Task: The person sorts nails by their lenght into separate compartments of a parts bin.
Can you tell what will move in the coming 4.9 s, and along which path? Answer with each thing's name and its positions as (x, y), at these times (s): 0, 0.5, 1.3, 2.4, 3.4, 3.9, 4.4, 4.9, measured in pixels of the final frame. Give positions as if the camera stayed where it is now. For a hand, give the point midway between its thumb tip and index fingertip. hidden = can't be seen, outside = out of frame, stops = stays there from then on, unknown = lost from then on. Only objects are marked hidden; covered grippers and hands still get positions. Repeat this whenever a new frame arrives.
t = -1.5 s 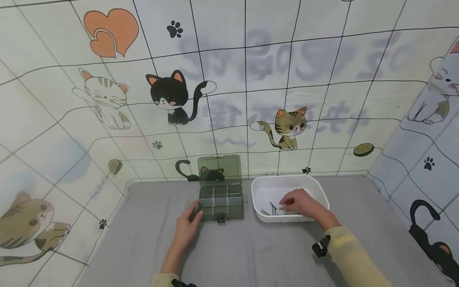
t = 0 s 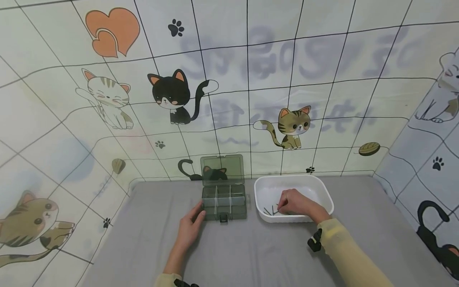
metal nail: (276, 205) (275, 208) (270, 195) (241, 196) (235, 194) hidden hidden hidden
right hand: (281, 212) (281, 210) (277, 197) (250, 197) (243, 198) (251, 193) (259, 195) (267, 198)

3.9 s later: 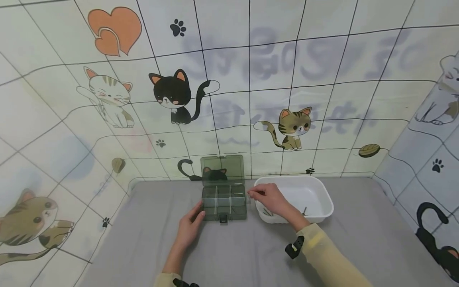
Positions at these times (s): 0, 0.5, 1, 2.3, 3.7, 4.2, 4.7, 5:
metal nail: (272, 211) (272, 211) (272, 211) (273, 212) (269, 201) (268, 199) stops
right hand: (251, 194) (259, 195) (267, 198) (276, 212) (280, 208) (279, 206) (278, 202) (278, 200)

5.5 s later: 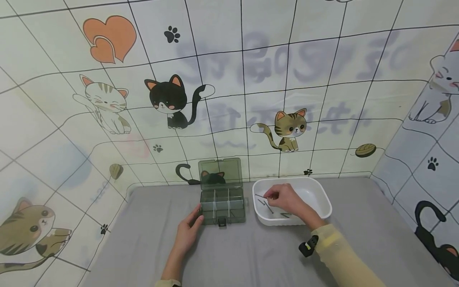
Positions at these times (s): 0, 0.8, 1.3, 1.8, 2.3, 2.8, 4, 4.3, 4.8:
metal nail: (259, 196) (247, 200) (238, 200) (234, 201) hidden hidden hidden hidden hidden
right hand: (271, 200) (256, 202) (247, 203) (243, 204) (248, 201) (257, 198) (268, 202) (270, 206) (272, 210)

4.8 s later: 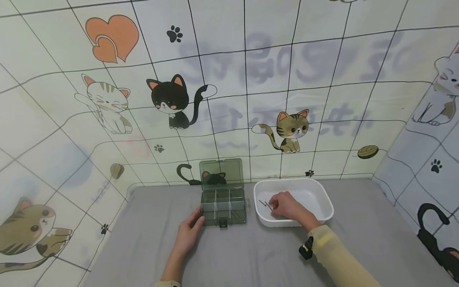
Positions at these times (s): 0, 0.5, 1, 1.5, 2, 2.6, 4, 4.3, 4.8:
metal nail: (269, 206) (268, 205) (269, 206) (268, 202) (265, 201) (260, 199) (241, 200) (238, 201) hidden
right hand: (274, 211) (276, 209) (279, 209) (277, 209) (275, 205) (270, 203) (250, 203) stops

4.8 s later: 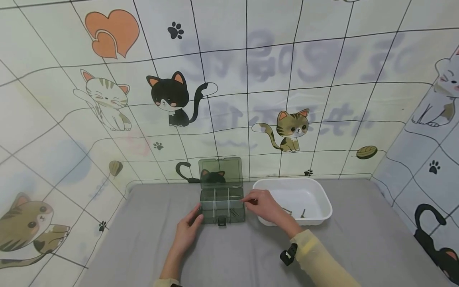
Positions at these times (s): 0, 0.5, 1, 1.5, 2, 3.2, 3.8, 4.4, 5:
metal nail: hidden hidden (285, 215) (285, 215) (285, 215) (284, 213) (285, 207) (286, 207) (279, 200)
right hand: (247, 203) (255, 202) (272, 200) (284, 202) (290, 215) (290, 217) (293, 211) (295, 211) (287, 204)

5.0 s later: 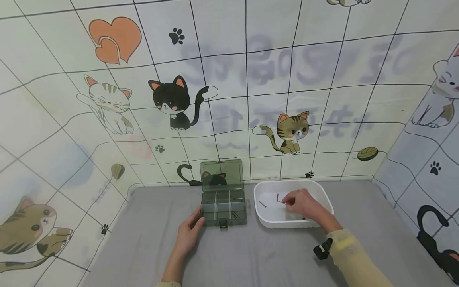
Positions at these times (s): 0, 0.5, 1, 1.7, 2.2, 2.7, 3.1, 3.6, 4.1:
metal nail: (280, 202) (269, 198) (257, 199) (241, 201) (236, 202) (236, 201) hidden hidden hidden
right hand: (288, 206) (279, 202) (266, 202) (251, 204) (245, 205) (243, 204) (250, 203) (260, 204) (273, 202)

